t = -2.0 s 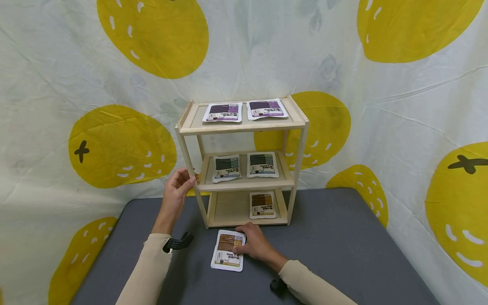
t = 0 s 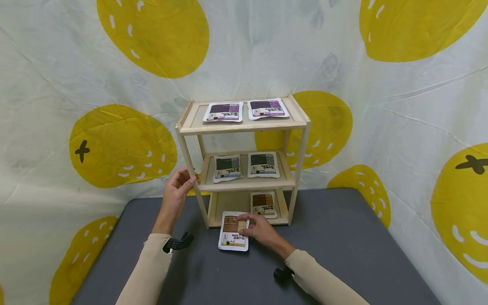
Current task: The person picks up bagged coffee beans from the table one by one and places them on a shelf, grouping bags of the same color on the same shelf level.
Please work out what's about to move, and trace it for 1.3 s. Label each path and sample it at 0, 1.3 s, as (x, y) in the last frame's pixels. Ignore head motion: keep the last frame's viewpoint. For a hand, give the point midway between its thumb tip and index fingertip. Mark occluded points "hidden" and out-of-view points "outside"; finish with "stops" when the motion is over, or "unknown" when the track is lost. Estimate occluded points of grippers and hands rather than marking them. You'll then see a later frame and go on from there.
orange and white coffee bag: (234, 231) (233, 210)
right hand: (242, 227) (241, 206)

